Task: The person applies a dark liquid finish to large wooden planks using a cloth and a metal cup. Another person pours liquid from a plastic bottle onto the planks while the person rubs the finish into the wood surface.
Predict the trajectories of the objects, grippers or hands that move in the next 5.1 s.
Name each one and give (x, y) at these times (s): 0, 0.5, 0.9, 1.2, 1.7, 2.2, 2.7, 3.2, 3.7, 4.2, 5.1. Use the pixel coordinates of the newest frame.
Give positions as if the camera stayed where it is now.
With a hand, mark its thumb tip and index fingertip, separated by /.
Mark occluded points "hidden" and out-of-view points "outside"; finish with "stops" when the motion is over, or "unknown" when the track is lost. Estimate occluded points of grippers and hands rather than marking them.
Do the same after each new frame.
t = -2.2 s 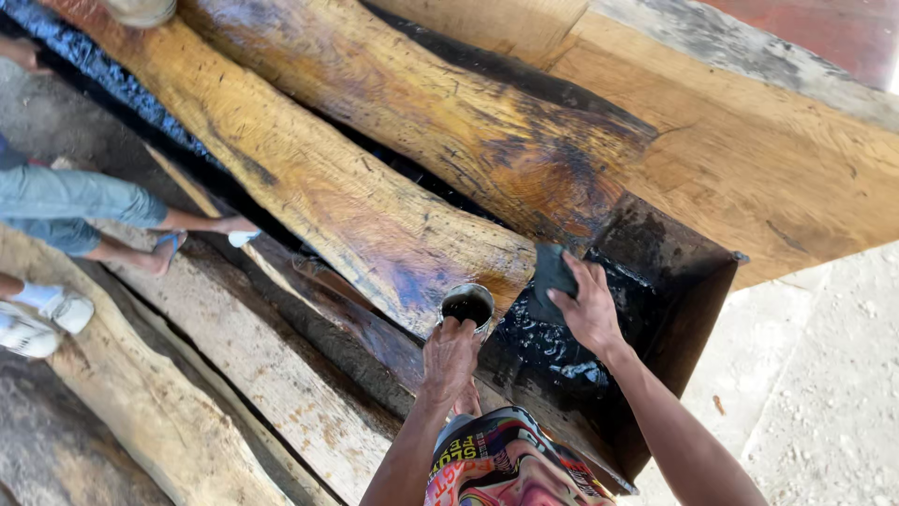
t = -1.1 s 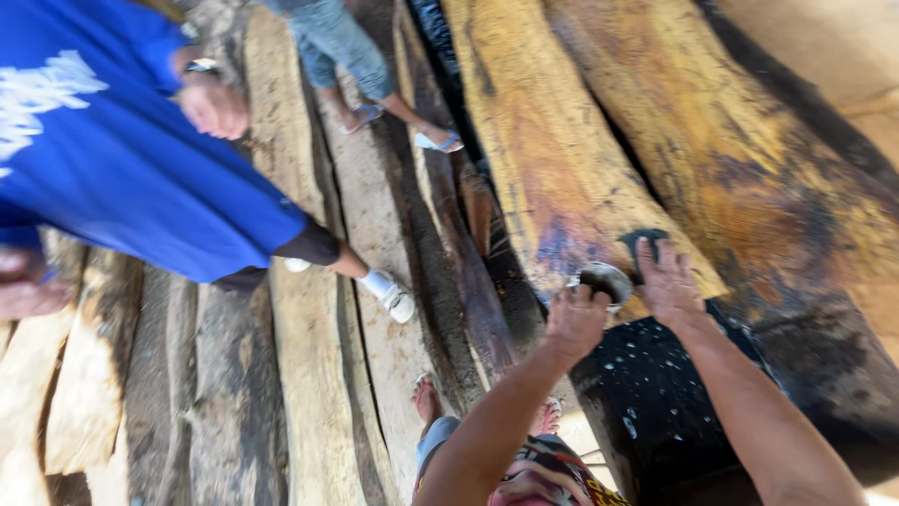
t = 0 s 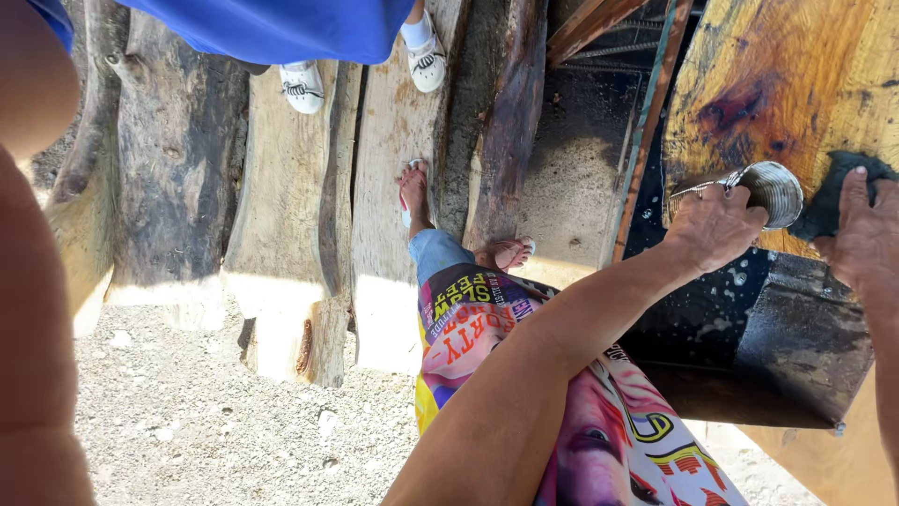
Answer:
metal tin cup: (761, 197) (759, 195) (758, 197) (758, 195) (738, 198) (649, 220) (628, 298) (611, 277) (611, 263) (642, 291) (545, 31)
dark cloth: (840, 191) (839, 189) (836, 189) (835, 189) (810, 189) (790, 189) (765, 165) (761, 147) (772, 150) (746, 149) (799, 211)
left hand: (749, 231)/(759, 218) (748, 229)/(752, 215) (743, 229)/(749, 217) (741, 229)/(750, 217) (723, 229)/(721, 219) (633, 246)/(632, 234) (620, 310)/(636, 303) (605, 274)/(603, 269) (615, 256)/(613, 252) (624, 299)/(622, 292) (500, 64)/(529, 51)
right hand: (817, 188)/(875, 176) (809, 239)/(863, 163) (806, 242)/(862, 160) (806, 241)/(860, 161) (778, 239)/(827, 165) (766, 222)/(802, 170) (714, 215)/(770, 156) (722, 175)/(765, 135) (727, 173)/(780, 139) (708, 189)/(743, 145) (765, 232)/(802, 200)

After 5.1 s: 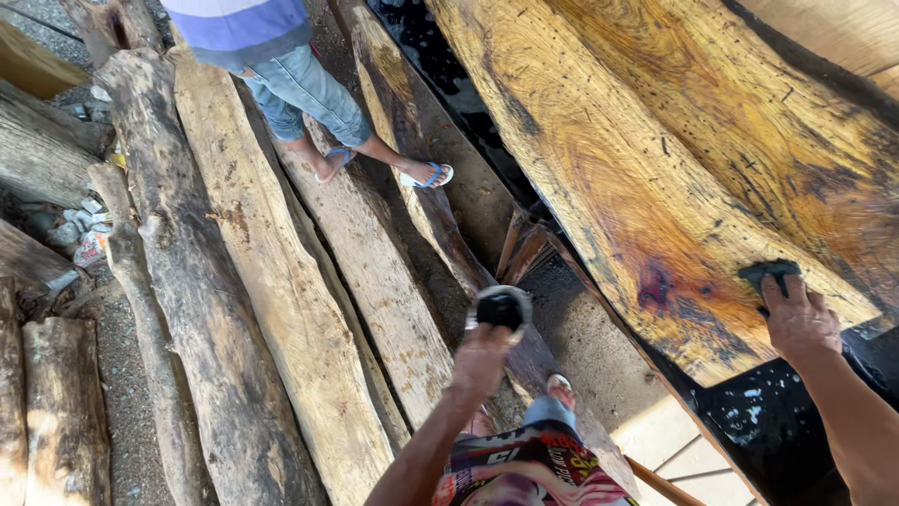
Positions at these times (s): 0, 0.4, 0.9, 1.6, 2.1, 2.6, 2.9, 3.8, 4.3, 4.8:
metal tin cup: (500, 313) (345, 305) (386, 226) (440, 123) (458, 107) (488, 74) (493, 67) (516, 73) (517, 60) (497, 79)
dark cloth: (770, 278) (772, 288) (767, 326) (614, 244) (554, 77) (541, 67) (541, 63) (550, 71) (551, 69) (551, 59)
left hand: (490, 353)/(501, 330) (357, 329)/(356, 313) outside (421, 146)/(428, 139) (449, 125)/(449, 117) (475, 91)/(476, 85) (476, 77)/(478, 77) (509, 66)/(507, 69) (498, 65)/(501, 67) (480, 86)/(485, 89)
right hand: (768, 307)/(761, 270) (768, 323)/(766, 288) (756, 349)/(761, 321) (629, 237)/(648, 235) (555, 81)/(575, 64) (510, 100)/(546, 54) (520, 98)/(552, 54) (530, 109)/(562, 79) (525, 104)/(559, 67) (517, 98)/(548, 44)

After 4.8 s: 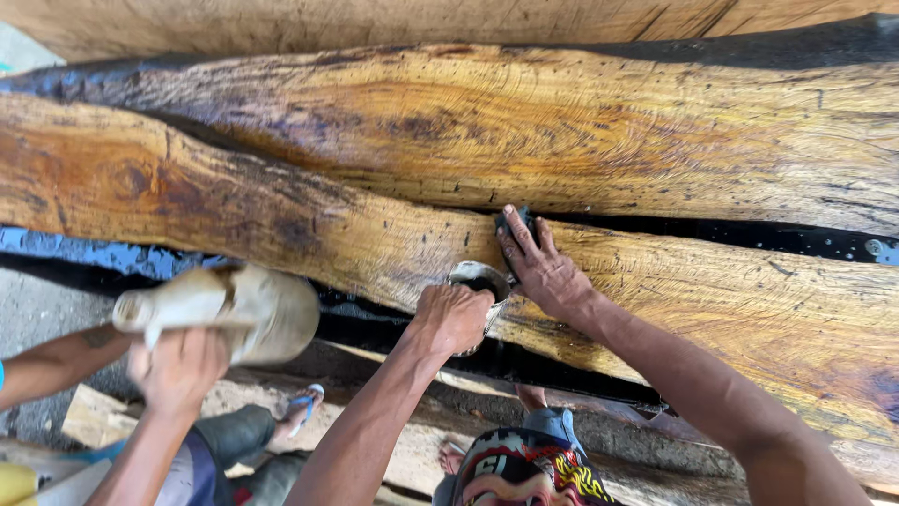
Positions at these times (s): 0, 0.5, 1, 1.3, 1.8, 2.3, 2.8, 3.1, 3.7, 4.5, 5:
metal tin cup: (478, 292) (493, 285) (447, 333) (391, 417) (371, 474) (364, 468) (385, 370) (396, 359) (365, 372) (377, 366) (343, 282)
dark cloth: (511, 232) (514, 231) (517, 244) (529, 236) (568, 210) (568, 216) (457, 243) (447, 256) (426, 235) (430, 217) (444, 218)
left hand: (471, 317)/(475, 312) (491, 303)/(489, 307) (454, 363)/(447, 352) (405, 437)/(395, 436) (385, 505)/(373, 487) (378, 491)/(367, 480) (391, 409)/(392, 391) (398, 387)/(402, 373) (372, 400)/(372, 389) (385, 391)/(382, 379) (350, 270)/(344, 274)
right hand: (512, 289)/(498, 226) (539, 273)/(505, 240) (531, 280)/(515, 236) (534, 273)/(532, 235) (580, 242)/(565, 192) (576, 249)/(567, 204) (473, 268)/(456, 230) (471, 252)/(450, 227) (435, 247)/(417, 216) (437, 232)/(425, 205) (452, 235)/(442, 199)

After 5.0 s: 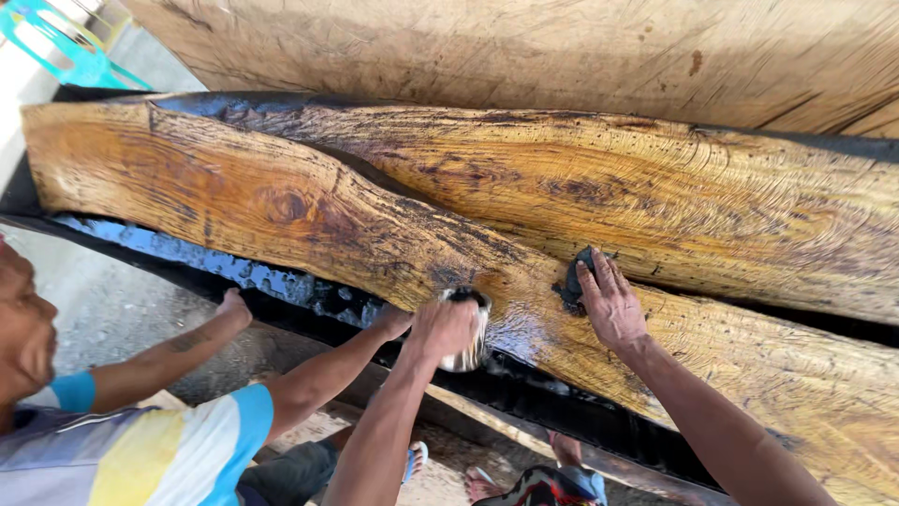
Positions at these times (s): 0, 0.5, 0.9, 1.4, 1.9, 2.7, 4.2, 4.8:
metal tin cup: (465, 329) (449, 300) (462, 367) (465, 318) (475, 382) (479, 305) (444, 459) (446, 356)
dark cloth: (577, 278) (572, 275) (526, 267) (502, 252) (559, 280) (543, 289) outside outside
left hand: (474, 318)/(467, 321) (456, 315)/(453, 315) (471, 348)/(464, 353) (474, 321)/(470, 319) (488, 352)/(472, 361) (489, 308)/(477, 315) (447, 482)/(442, 471) (446, 363)/(434, 354)
right hand: (582, 297)/(578, 259) (587, 303)/(567, 271) (548, 287)/(517, 264) (526, 275)/(493, 255) (578, 303)/(547, 281) (571, 321)/(543, 282) outside outside

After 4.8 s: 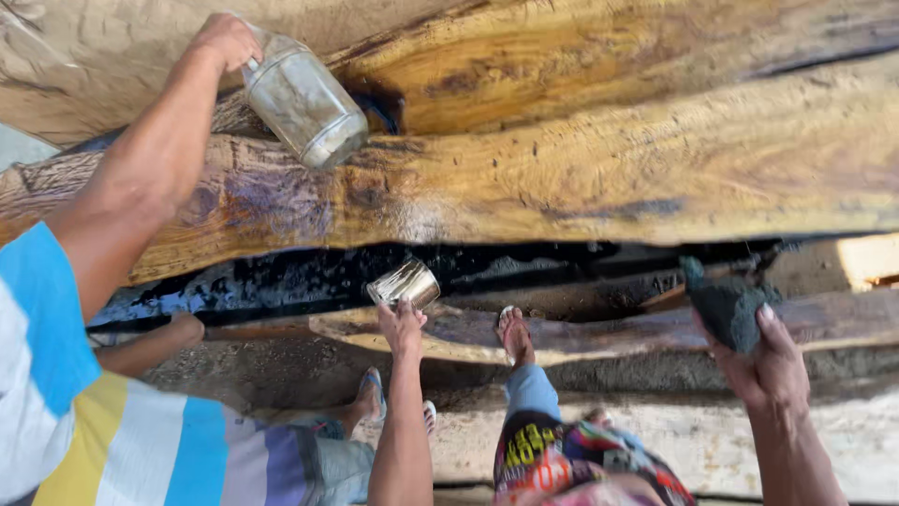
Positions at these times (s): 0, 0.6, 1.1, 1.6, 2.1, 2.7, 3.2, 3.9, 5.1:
metal tin cup: (403, 287) hidden hidden (383, 287) (387, 278) (501, 172) (488, 178) (524, 170) (577, 149)
dark cloth: (726, 305) (678, 339) (667, 347) (641, 292) (578, 162) (563, 149) (565, 146) (579, 151) (647, 123)
left hand: (404, 290)/(393, 292) (424, 269)/(406, 257) (404, 270)/(392, 269) (385, 281)/(374, 286) (398, 291)/(383, 280) (500, 192)/(489, 185) (491, 194)/(477, 185) (513, 181)/(508, 181) (584, 153)/(573, 149)
right hand: (767, 307)/(736, 286) (712, 349)/(703, 329) (695, 350)/(690, 333) (660, 291)/(659, 272) (570, 190)/(583, 144) (567, 178)/(563, 143) (563, 190)/(555, 145) (576, 185)/(585, 143) (661, 138)/(654, 127)

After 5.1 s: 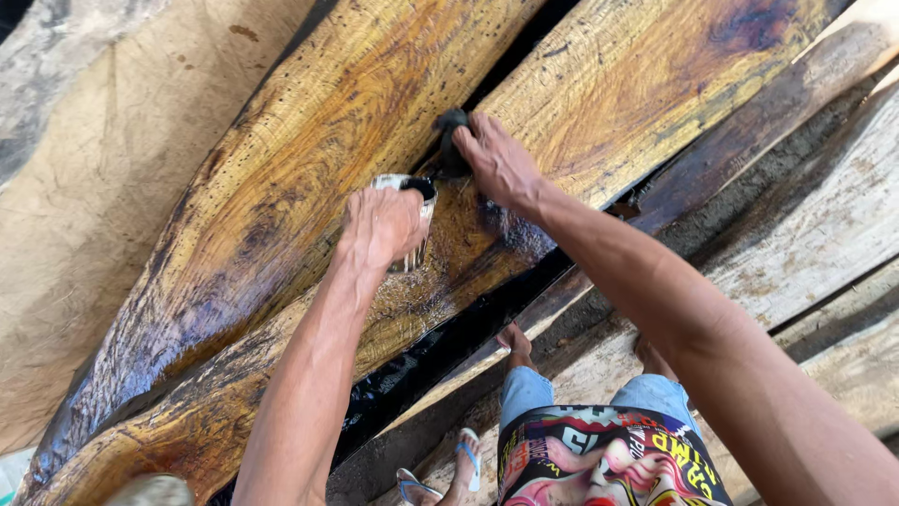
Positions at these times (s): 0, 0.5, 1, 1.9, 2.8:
metal tin cup: (406, 218) (418, 235) (457, 191) (414, 373) hidden
dark cloth: (451, 142) (463, 154) (485, 131) (509, 147) (583, 128)
left hand: (414, 219)/(403, 219) (415, 224)/(409, 221) (451, 200)/(443, 201) (425, 406)/(420, 400) (382, 363)/(380, 363)
right hand: (472, 149)/(460, 138) (482, 162)/(476, 154) (488, 166)/(479, 125) (520, 183)/(514, 135) (598, 164)/(594, 127)

